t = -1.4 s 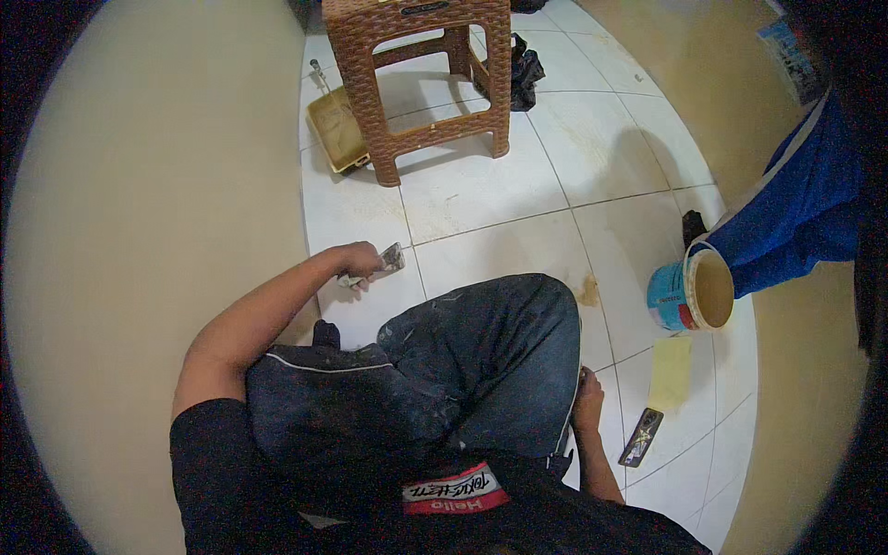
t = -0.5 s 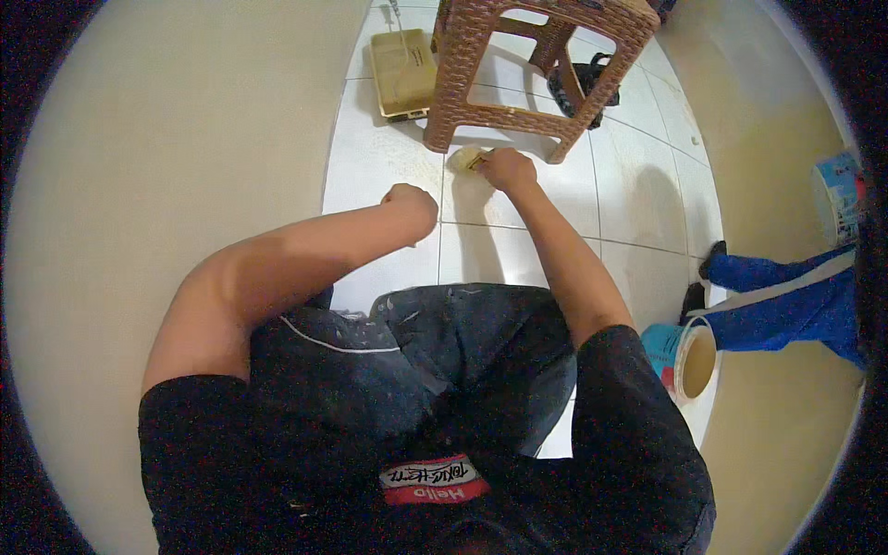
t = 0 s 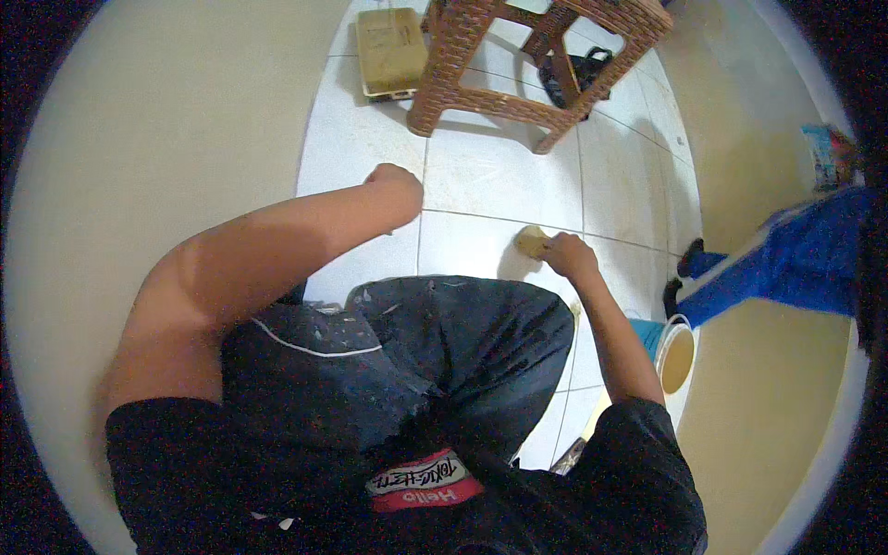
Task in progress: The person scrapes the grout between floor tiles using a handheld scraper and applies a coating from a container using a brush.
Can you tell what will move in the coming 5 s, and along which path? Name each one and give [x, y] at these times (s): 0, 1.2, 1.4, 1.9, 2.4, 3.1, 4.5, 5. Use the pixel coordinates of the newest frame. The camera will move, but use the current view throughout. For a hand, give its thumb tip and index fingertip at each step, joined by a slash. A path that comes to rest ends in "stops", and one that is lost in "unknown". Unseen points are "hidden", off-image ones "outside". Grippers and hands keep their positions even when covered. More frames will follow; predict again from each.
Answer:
metal scraper: hidden [394, 225] [386, 226] [380, 203] [384, 194] [426, 190] [465, 204] [457, 205]
paintbrush with red-tipped handle: [541, 246] [538, 196] [556, 262] [588, 218] [602, 300] [527, 440] stops
left hand: [391, 211]/[390, 201] [393, 204]/[390, 200] [379, 209]/[373, 204] [373, 196]/[366, 182] [381, 187]/[374, 170] [416, 193]/[396, 193] [353, 118]/[355, 110] [335, 120]/[335, 115]
right hand: [541, 250]/[556, 248] [531, 200]/[546, 203] [542, 271]/[551, 266] [563, 221]/[576, 221] [583, 301]/[590, 298] [605, 339]/[622, 327] [471, 218]/[479, 224] [468, 220]/[473, 223]

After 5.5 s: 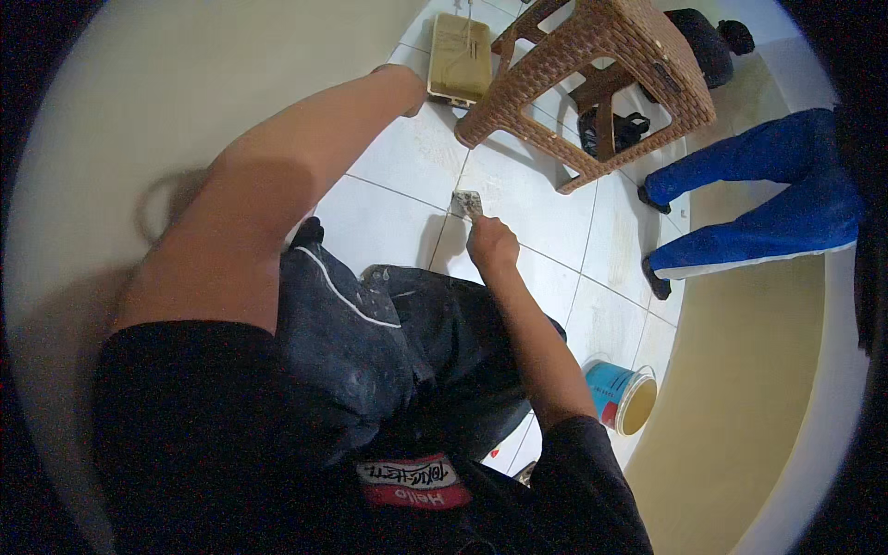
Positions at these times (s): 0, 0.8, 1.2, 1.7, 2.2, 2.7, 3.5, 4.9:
metal scraper: [473, 212] [466, 214] [475, 206] [471, 202] [472, 191] [473, 188] [469, 186] [452, 225]
left hand: [397, 110]/[398, 104] [394, 115]/[392, 105] [415, 110]/[413, 101] [410, 113]/[406, 106] [400, 109]/[401, 100] [400, 108]/[399, 100] [398, 109]/[396, 104] [387, 107]/[389, 101]
right hand: [479, 229]/[481, 234] [468, 228]/[468, 230] [475, 222]/[476, 227] [472, 215]/[474, 219] [473, 206]/[473, 210] [471, 199]/[473, 203] [460, 193]/[462, 198] [450, 246]/[456, 246]

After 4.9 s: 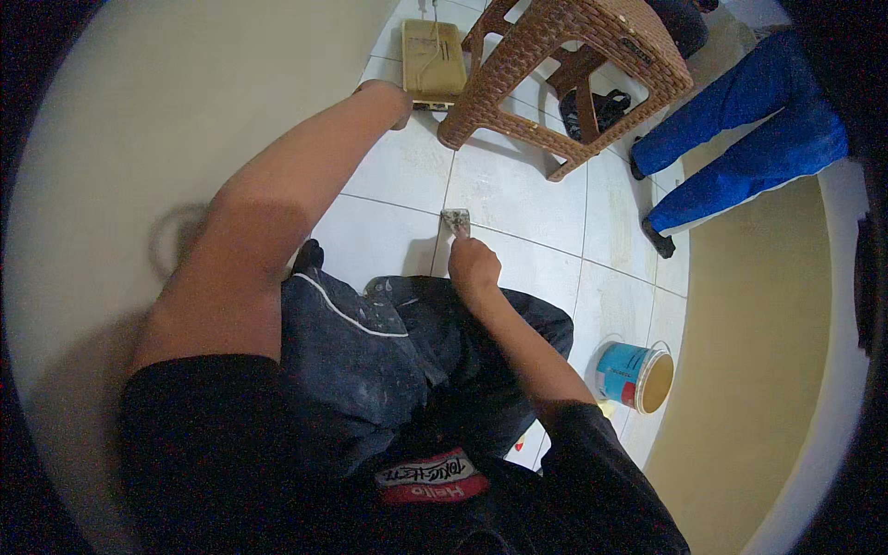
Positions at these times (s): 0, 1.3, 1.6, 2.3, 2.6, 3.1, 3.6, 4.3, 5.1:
metal scraper: [458, 229] [504, 233] [545, 245] [519, 232] [520, 229] [527, 234] [531, 239] [523, 244] [495, 241]
left hand: [380, 121]/[381, 115] [388, 140]/[389, 135] [395, 200]/[396, 197] [387, 248]/[407, 230] [391, 250]/[411, 230] [384, 247]/[412, 232] [390, 249]/[415, 231] stops
right hand: [458, 249]/[464, 249] [526, 251]/[522, 233] [552, 248]/[565, 250] [525, 230]/[552, 228] [525, 229]/[551, 228] [525, 236]/[550, 236] [538, 242]/[553, 243] [529, 252]/[523, 237] [501, 250]/[494, 233]

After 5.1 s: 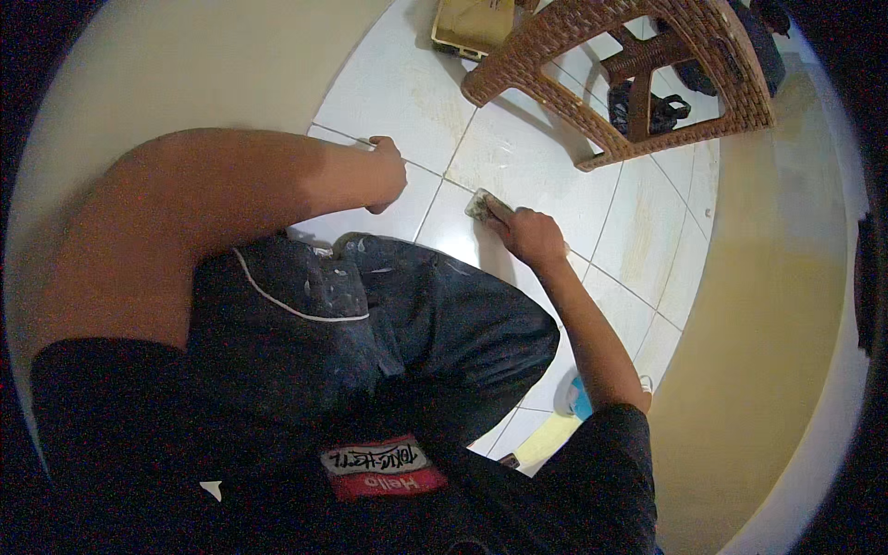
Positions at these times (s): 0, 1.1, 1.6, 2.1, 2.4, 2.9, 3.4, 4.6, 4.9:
metal scraper: [491, 210] [471, 200] [463, 201] [460, 197] [480, 211] [489, 213] [484, 209] [476, 201] [483, 205]
left hand: [366, 201]/[393, 182] [362, 202]/[388, 183] [359, 204]/[386, 184] [370, 195]/[385, 179] [386, 192]/[395, 178] [390, 185]/[400, 175] [401, 188]/[408, 176] [406, 183]/[410, 174] [408, 175]/[413, 166]
right hand: [496, 222]/[491, 201] [472, 213]/[472, 192] [464, 211]/[465, 192] [460, 209]/[467, 193] [475, 223]/[485, 209] [480, 221]/[485, 206] [481, 220]/[486, 208] [478, 214]/[483, 201] [473, 213]/[482, 199]

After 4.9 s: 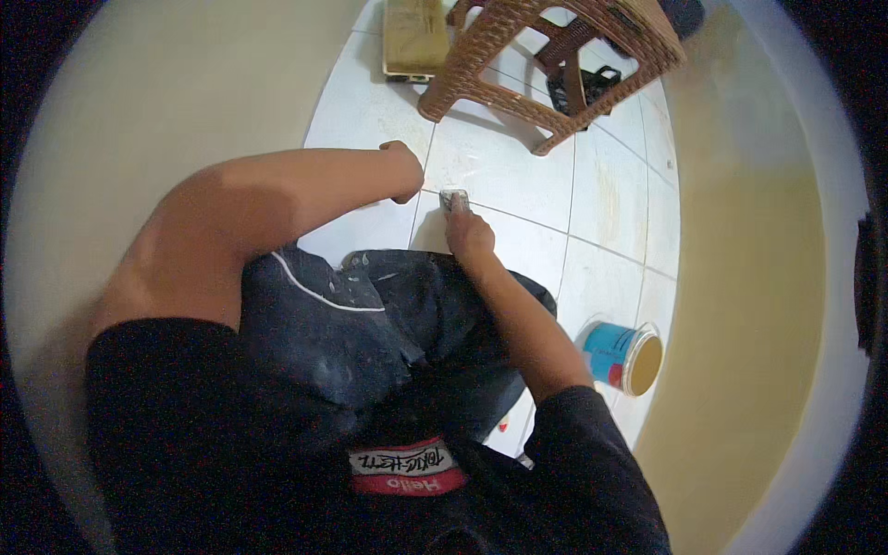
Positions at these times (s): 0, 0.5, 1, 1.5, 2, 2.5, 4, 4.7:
metal scraper: [457, 207] [449, 198] [443, 188] [445, 196] [441, 186] [441, 185] [442, 173] [441, 165]
left hand: [384, 191]/[387, 184] [374, 98]/[365, 85] [364, 113]/[353, 101] [349, 104]/[334, 94] [353, 103]/[341, 94] [351, 107]/[340, 98] [351, 111]/[341, 105] [349, 113]/[341, 106]
right hand: [449, 215]/[455, 202] [448, 208]/[451, 199] [443, 202]/[445, 194] [440, 203]/[441, 201] [438, 201]/[440, 203] [441, 196]/[444, 195] [436, 183]/[438, 183] [436, 177]/[435, 182]

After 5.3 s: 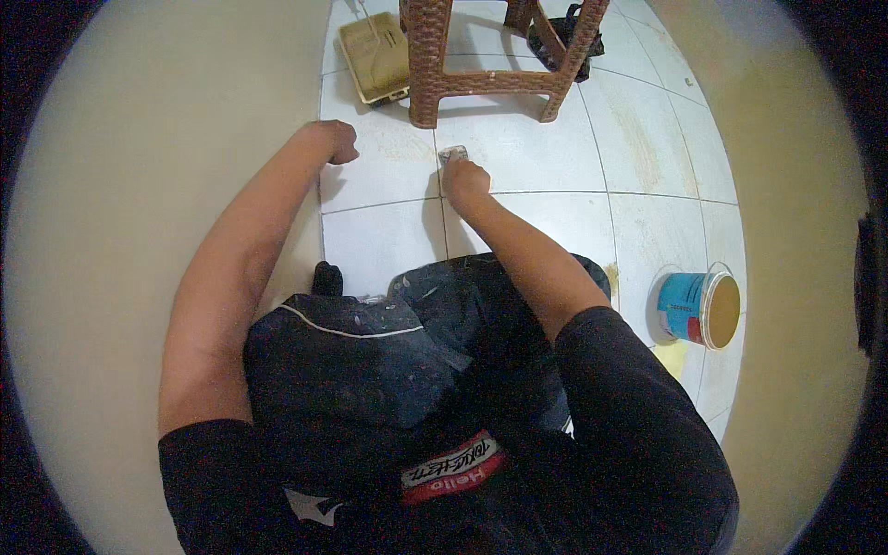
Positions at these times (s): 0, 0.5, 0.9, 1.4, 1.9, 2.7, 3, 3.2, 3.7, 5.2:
metal scraper: [455, 158] [454, 212] [466, 222] [486, 204] [522, 204] [511, 198] [509, 198] [509, 195] [510, 198] [504, 193]
left hand: [349, 154]/[339, 149] [419, 243]/[405, 238] [401, 217]/[394, 207] [394, 206]/[386, 200] [378, 197]/[381, 191] [376, 199]/[379, 194] [376, 196]/[380, 190] [372, 195]/[377, 190] [387, 193]/[381, 189] [384, 192]/[381, 187]
right hand: [450, 173]/[457, 174] [452, 219]/[443, 199] [468, 234]/[467, 232] [494, 215]/[495, 198] [531, 214]/[529, 204] [519, 207]/[521, 201] [522, 212]/[519, 201] [519, 209]/[517, 198] [517, 211]/[518, 203] [513, 204]/[509, 192]

